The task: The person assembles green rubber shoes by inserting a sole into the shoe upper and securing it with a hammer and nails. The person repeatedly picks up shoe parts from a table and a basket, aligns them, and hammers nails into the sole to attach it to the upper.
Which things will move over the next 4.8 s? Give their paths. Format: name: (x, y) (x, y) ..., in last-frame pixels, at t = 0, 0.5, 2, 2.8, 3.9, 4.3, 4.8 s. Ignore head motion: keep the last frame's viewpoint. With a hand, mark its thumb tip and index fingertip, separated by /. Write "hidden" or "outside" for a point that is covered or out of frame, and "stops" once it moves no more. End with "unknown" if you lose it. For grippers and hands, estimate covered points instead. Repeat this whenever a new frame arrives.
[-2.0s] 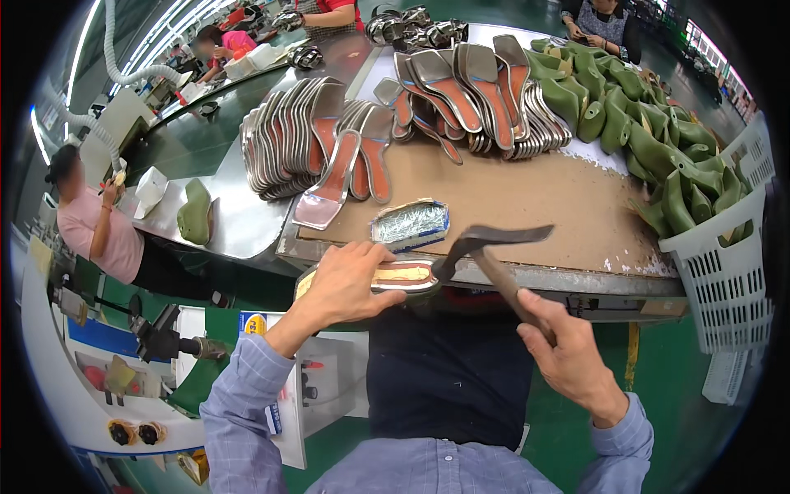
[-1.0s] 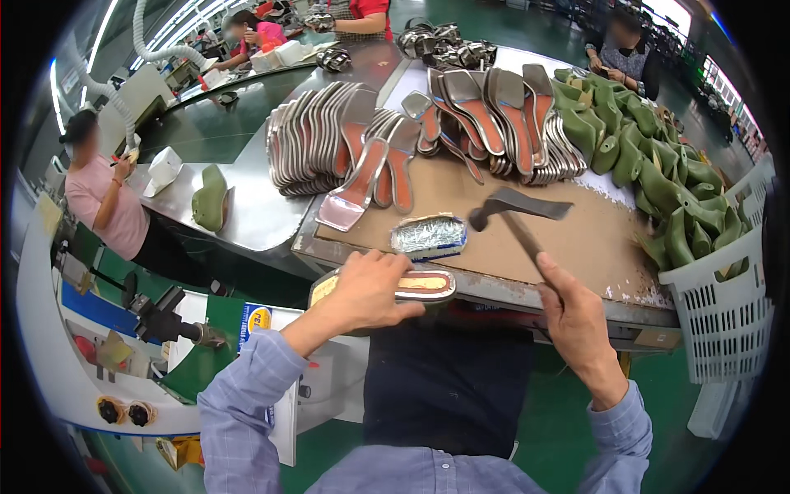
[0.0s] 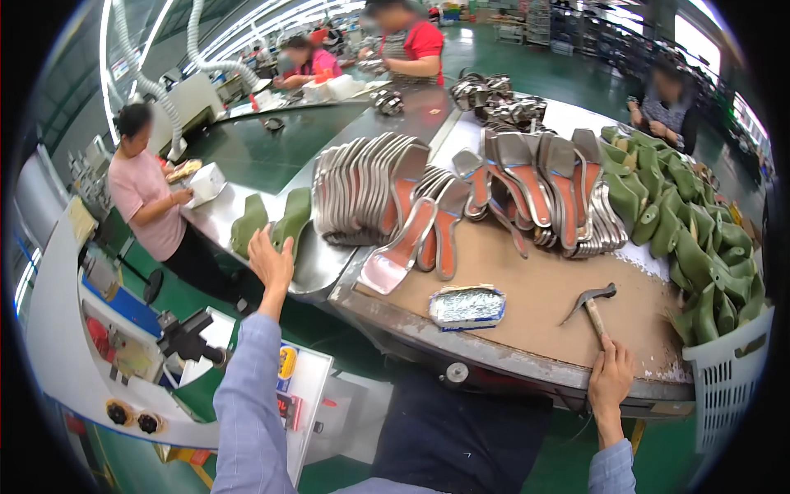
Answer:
green shoe last: hidden (694, 328) (694, 328) (607, 349) (412, 374) (421, 378) (421, 378)
silver-edged insole: (509, 228) (509, 228) (489, 296) (484, 355) (407, 356) (432, 356) (431, 356)
left hand: (295, 243)/(275, 230) (490, 220)/(479, 195) (488, 304)/(489, 284) (478, 355)/(488, 347) (340, 328)/(339, 307) (469, 301)/(469, 293) (472, 296)/(475, 290)
right hand: (603, 357)/(607, 336) (597, 359)/(604, 338) (602, 298)/(620, 267) (611, 320)/(593, 308) (456, 378)/(455, 340) stops

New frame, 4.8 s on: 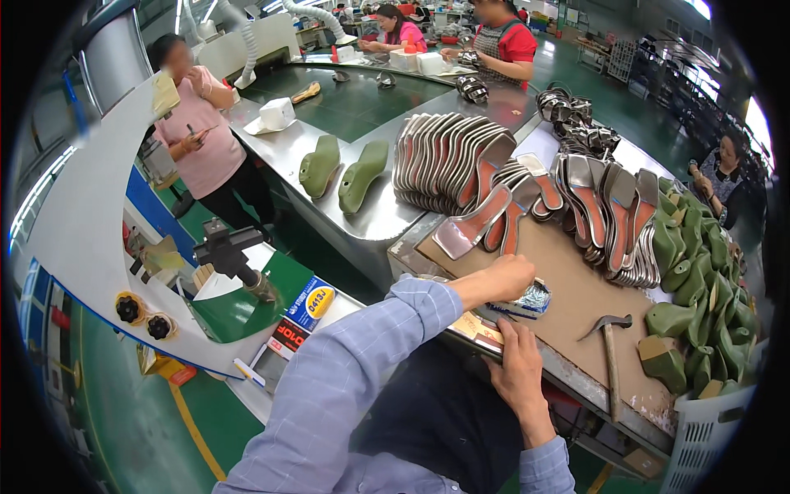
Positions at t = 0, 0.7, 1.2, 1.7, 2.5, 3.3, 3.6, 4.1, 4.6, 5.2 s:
wooden-handled hammer: (611, 352) (611, 352) (619, 341) (607, 343) (604, 377) (694, 405) (596, 358) (598, 328) (609, 340) (609, 340)
green shoe last: (475, 342) (465, 329) (466, 332) (463, 332) (469, 332) (467, 331) (462, 330) (455, 334) (342, 213) (363, 199)
silver-edged insole: (476, 329) (467, 319) (468, 322) (464, 323) (468, 324) (467, 323) (463, 321) (456, 323) hidden hidden
left hand: (520, 287)/(523, 283) (503, 315)/(512, 306) (508, 335)/(503, 330) (505, 340)/(501, 335) (477, 358)/(499, 326) (480, 357)/(496, 327) (479, 356)/(493, 327) (473, 352)/(499, 323) (321, 222)/(310, 213) (363, 225)/(327, 212)
right hand: (489, 359)/(502, 321) (506, 361)/(534, 322) (615, 375)/(624, 351) (587, 400)/(607, 369) (570, 431)/(592, 404) (602, 432)/(623, 402) (559, 410)/(585, 384) (598, 370)/(604, 348) (604, 370)/(611, 353) (605, 375)/(612, 360)

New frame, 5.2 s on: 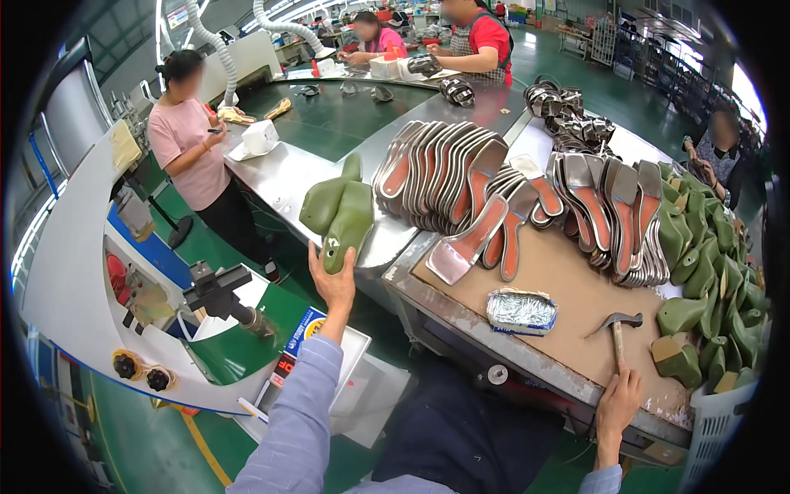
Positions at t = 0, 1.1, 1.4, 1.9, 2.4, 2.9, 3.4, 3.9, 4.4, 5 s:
green shoe last: (349, 225) (315, 175) (318, 183) stops
green shoe last: (678, 359) (678, 359) (678, 359) (678, 359) (678, 359) (678, 359) (657, 347) (474, 377) (487, 354) (472, 357)
silver-edged insole: (395, 167) (395, 167) (398, 165) (386, 156) (340, 131) (436, 218) (490, 352) (489, 317) (480, 321) (476, 338)
left hand: (353, 251)/(315, 241) (316, 189)/(303, 183) (394, 182)/(382, 173) (380, 167)/(369, 155) (343, 130)/(353, 138) (440, 234)/(456, 227) (477, 358)/(483, 336) (450, 347)/(500, 343) (428, 305)/(433, 273) (522, 309)/(524, 300)
right hand: (618, 380)/(625, 363) (622, 383)/(629, 365) (618, 385)/(626, 367) (606, 380)/(617, 362) (606, 383)/(617, 363) (676, 389)/(697, 357) (655, 369)/(668, 336) (489, 451)/(520, 399) (516, 379)/(538, 350) (493, 382)/(506, 355)

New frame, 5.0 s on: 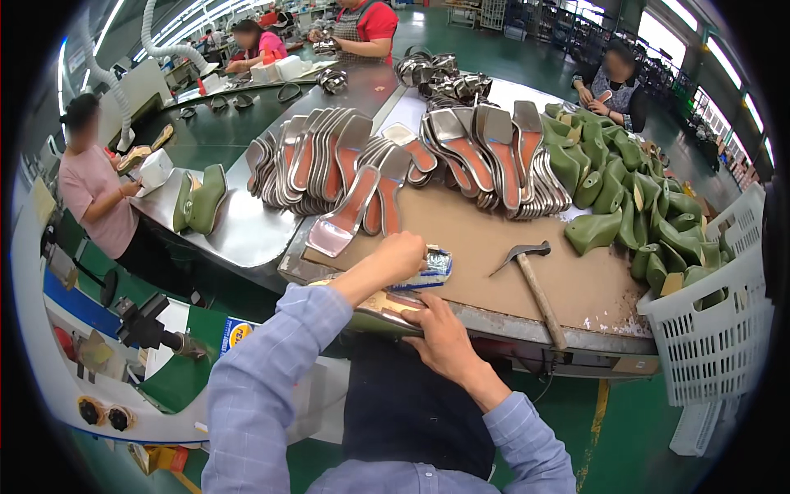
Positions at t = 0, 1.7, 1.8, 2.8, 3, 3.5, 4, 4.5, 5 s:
wooden-handled hammer: (533, 282) (527, 287) (524, 288) (518, 301) (511, 312) (565, 292) (525, 300) (513, 296) (540, 290)
left hand: (419, 266)/(419, 257) (416, 309)/(413, 308) (417, 309)/(413, 308) (405, 334)/(405, 296) (404, 334)/(405, 298) (407, 333)/(401, 299) (412, 329)/(405, 295) (411, 333)/(407, 297) (402, 330)/(404, 299)
right hand: (408, 340)/(409, 311) (535, 337)/(540, 305) (531, 341)/(536, 308) (524, 363)/(532, 329) (518, 370)/(525, 337) (543, 367)/(561, 338) (507, 366)/(511, 330) (519, 356)/(530, 324) (553, 332)/(558, 310)

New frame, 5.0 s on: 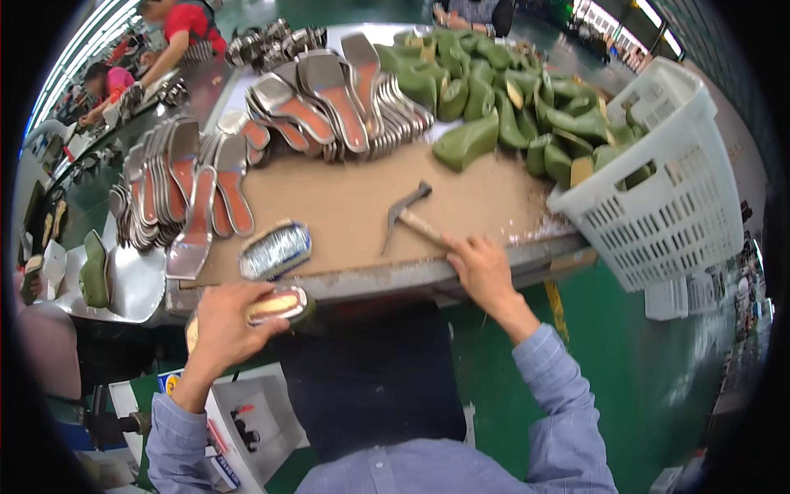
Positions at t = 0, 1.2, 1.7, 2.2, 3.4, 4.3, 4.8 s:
green shoe last: (253, 320) (259, 333) (259, 333) (259, 333) (259, 333) (250, 335) (251, 342)
silver-edged insole: (249, 310) (253, 319) (253, 319) (253, 319) (253, 319) (245, 322) (249, 333)
black metal pincers: hidden (492, 358) (323, 253) (312, 252) (319, 247) (337, 244) (406, 213)
left hand: (282, 327)/(270, 294) (277, 246)/(275, 242) (253, 245)/(247, 245) (252, 274)/(254, 269) (242, 274)/(241, 275) (238, 282)/(236, 255) (300, 333)/(276, 294)
right hand: (453, 261)/(448, 237) (490, 344)/(482, 346) (292, 266)/(275, 220) (275, 252)/(275, 230) (296, 228)/(300, 222) (318, 227)/(324, 226) (426, 183)/(436, 163)

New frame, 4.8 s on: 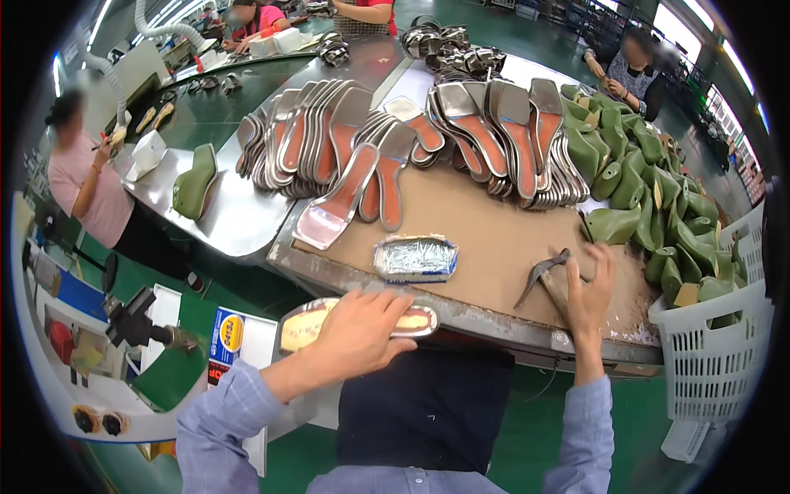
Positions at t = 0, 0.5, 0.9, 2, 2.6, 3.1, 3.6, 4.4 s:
wooden-handled hammer: (549, 282) (549, 282) (549, 282) (541, 311) (540, 314) (540, 314) (475, 303) (505, 304)
black metal pincers: (544, 274) (601, 272) stops
left hand: (412, 347)/(407, 302) (398, 283)/(399, 274) (412, 260)/(407, 255) (411, 308)/(403, 304) (413, 312)/(415, 308) (415, 317)/(416, 312) (418, 322)/(414, 311) (402, 336)/(386, 298)
right hand: (577, 258)/(593, 245) (441, 300)/(441, 295) (462, 294)/(464, 287) (536, 361)/(550, 328) (536, 362)/(550, 329) (536, 361)/(550, 328) (500, 381)/(505, 336) (521, 372)/(532, 332)

